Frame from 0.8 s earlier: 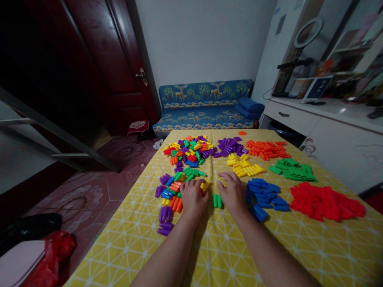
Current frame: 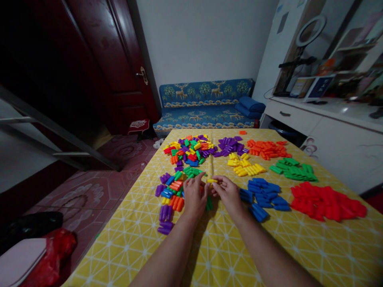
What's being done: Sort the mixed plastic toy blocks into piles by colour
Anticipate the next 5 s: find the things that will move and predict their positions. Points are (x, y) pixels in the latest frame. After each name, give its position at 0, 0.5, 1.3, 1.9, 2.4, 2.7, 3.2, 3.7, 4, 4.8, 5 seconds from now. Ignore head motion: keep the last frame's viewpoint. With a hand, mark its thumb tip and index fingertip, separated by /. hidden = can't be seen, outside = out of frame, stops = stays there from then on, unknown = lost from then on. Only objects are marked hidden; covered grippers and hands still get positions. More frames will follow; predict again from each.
yellow plastic block: (212, 181) (232, 168) (232, 168) (232, 168) (232, 168) (232, 168) (232, 168) (232, 168) (232, 168) hidden hidden
green plastic block: (209, 203) (209, 203) (221, 178) (268, 160) hidden hidden hidden hidden hidden hidden hidden
green plastic block: hidden hidden (201, 179) (205, 183) (208, 184) (215, 189) (273, 170) hidden hidden hidden hidden
green plastic block: hidden hidden hidden hidden (195, 173) (195, 173) (195, 173) (195, 173) (195, 174) (198, 185) (196, 184)
left hand: (207, 183)/(206, 173) (199, 182)/(204, 183) (200, 185)/(203, 178) (203, 187)/(207, 181) (205, 187)/(208, 183) (209, 185)/(212, 185) (207, 182)/(210, 181) (199, 180)/(201, 171) (201, 181)/(202, 176) (196, 186)/(202, 181) (199, 183)/(201, 180)
right hand: (213, 182)/(213, 178) (210, 188)/(211, 186) (217, 179)/(220, 175) (264, 160)/(268, 155) (228, 181)/(227, 169) (213, 193)/(210, 184) (273, 172)/(274, 166) (270, 173)/(269, 171) (240, 177)/(237, 171) (212, 198)/(209, 188) (213, 197)/(210, 188)

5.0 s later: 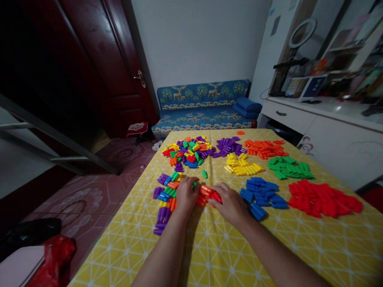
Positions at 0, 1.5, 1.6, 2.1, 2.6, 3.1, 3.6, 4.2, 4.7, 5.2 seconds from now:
orange plastic block: (206, 191) (215, 184) (214, 184) (214, 185) (214, 185) (244, 161) hidden hidden hidden hidden
red plastic block: (216, 196) (221, 198) (221, 198) (221, 198) (221, 198) (221, 198) (221, 198) (221, 198) (221, 198) (220, 210)
right hand: (212, 198)/(209, 188) (217, 183)/(215, 180) (217, 184)/(215, 180) (216, 184)/(214, 182) (216, 184)/(214, 181) (245, 162)/(245, 159) unknown

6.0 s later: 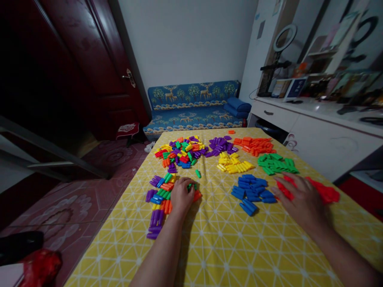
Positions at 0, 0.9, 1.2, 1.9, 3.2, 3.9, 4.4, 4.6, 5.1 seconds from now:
green plastic block: (191, 186) (199, 186) (212, 190) (275, 160) hidden hidden hidden hidden hidden
blue plastic block: hidden hidden (179, 192) (179, 192) (209, 195) (224, 192) hidden hidden hidden
orange two-prong block: (197, 195) (197, 195) hidden hidden hidden (202, 192) (211, 193) stops
left hand: (192, 186)/(197, 184) (195, 182)/(199, 183) (204, 187)/(208, 186) (209, 196)/(214, 194) (208, 189)/(206, 183) (204, 197)/(205, 186) (209, 192)/(210, 188) (200, 187)/(201, 185) (173, 217)/(163, 193)
right hand: (273, 189)/(272, 179) (208, 192)/(205, 178) (212, 190)/(207, 181) (271, 160)/(273, 155) (210, 198)/(206, 183) (222, 191)/(219, 184) (213, 195)/(207, 187) (212, 195)/(208, 193) (213, 195)/(208, 194)

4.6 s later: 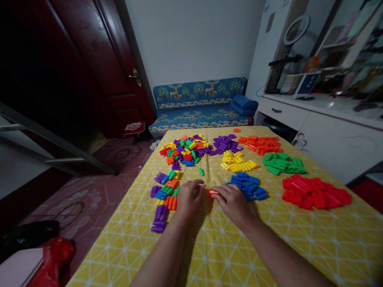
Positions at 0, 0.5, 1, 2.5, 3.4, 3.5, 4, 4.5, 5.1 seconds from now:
orange two-prong block: (214, 194) (214, 194) (213, 195) (216, 205) stops
orange plastic block: hidden (172, 184) (189, 174) (195, 174) stops
single green peg block: hidden (200, 196) (200, 196) (231, 175) (263, 168) hidden hidden hidden hidden
green plastic block: hidden hidden hidden (212, 182) (218, 186) (218, 186) (215, 181) (220, 180) (263, 167)
left hand: (203, 185)/(204, 183) (176, 213)/(167, 189) (195, 191)/(189, 183) (212, 180)/(213, 180) (219, 185)/(220, 185) (219, 185)/(219, 184) (217, 186)/(216, 179) (220, 185)/(221, 182) (218, 187)/(220, 191)
right hand: (215, 193)/(211, 191) (216, 193)/(211, 192) (216, 193)/(212, 192) (239, 177)/(232, 173) (265, 175)/(260, 169) (265, 173)/(260, 165) (245, 162)/(246, 155) (219, 183)/(216, 172) (262, 168)/(260, 163)

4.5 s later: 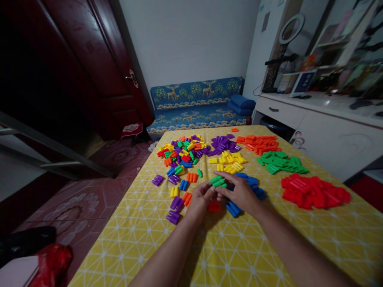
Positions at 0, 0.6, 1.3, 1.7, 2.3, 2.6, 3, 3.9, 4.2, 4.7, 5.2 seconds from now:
orange plastic block: (192, 177) (192, 177) (192, 177) (192, 177) (192, 177) (192, 177) (192, 177) (199, 182) (197, 181) (206, 185) (219, 185)
single green peg block: (200, 173) (200, 173) (200, 173) (200, 173) (202, 174) (223, 184) (261, 163) hidden hidden hidden hidden
green plastic block: (218, 182) (262, 167) hidden hidden hidden hidden hidden hidden hidden hidden hidden
left hand: (218, 187)/(220, 184) (216, 189)/(218, 192) (211, 186)/(212, 179) (208, 182)/(206, 173) (201, 178)/(205, 177) (219, 186)/(220, 183) (221, 197)/(219, 189) (197, 182)/(197, 176) (193, 184)/(193, 177) (205, 186)/(210, 182) (217, 183)/(220, 181)
right hand: (217, 185)/(214, 173) (261, 168)/(258, 162) (255, 166)/(250, 170) (259, 166)/(256, 167) (240, 172)/(236, 169) (222, 185)/(216, 178) (259, 167)/(261, 161) (247, 170)/(242, 169) (244, 171)/(239, 170) (238, 173)/(232, 172) (218, 187)/(212, 178)

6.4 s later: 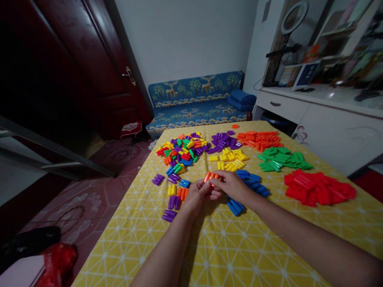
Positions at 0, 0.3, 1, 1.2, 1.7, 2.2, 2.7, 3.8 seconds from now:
orange plastic block: (211, 177) (225, 163) hidden hidden hidden hidden hidden hidden
blue plastic block: (185, 183) (185, 183) (187, 183) (187, 184) (220, 190) hidden hidden hidden
purple plastic block: (174, 179) (174, 179) (174, 179) (174, 179) (174, 179) (175, 178) (184, 173) hidden
left hand: (213, 181)/(216, 183) (213, 180)/(215, 182) (201, 184)/(204, 180) (189, 186)/(187, 178) (216, 195)/(220, 182) (178, 177)/(178, 172) (188, 176)/(188, 171) (207, 185)/(211, 185)
right hand: (211, 180)/(210, 180) (224, 167)/(226, 166) (218, 175)/(217, 170) (217, 184)/(212, 181) (226, 181)/(221, 172) (217, 192)/(215, 194) (213, 190)/(208, 181) (215, 158)/(218, 151)

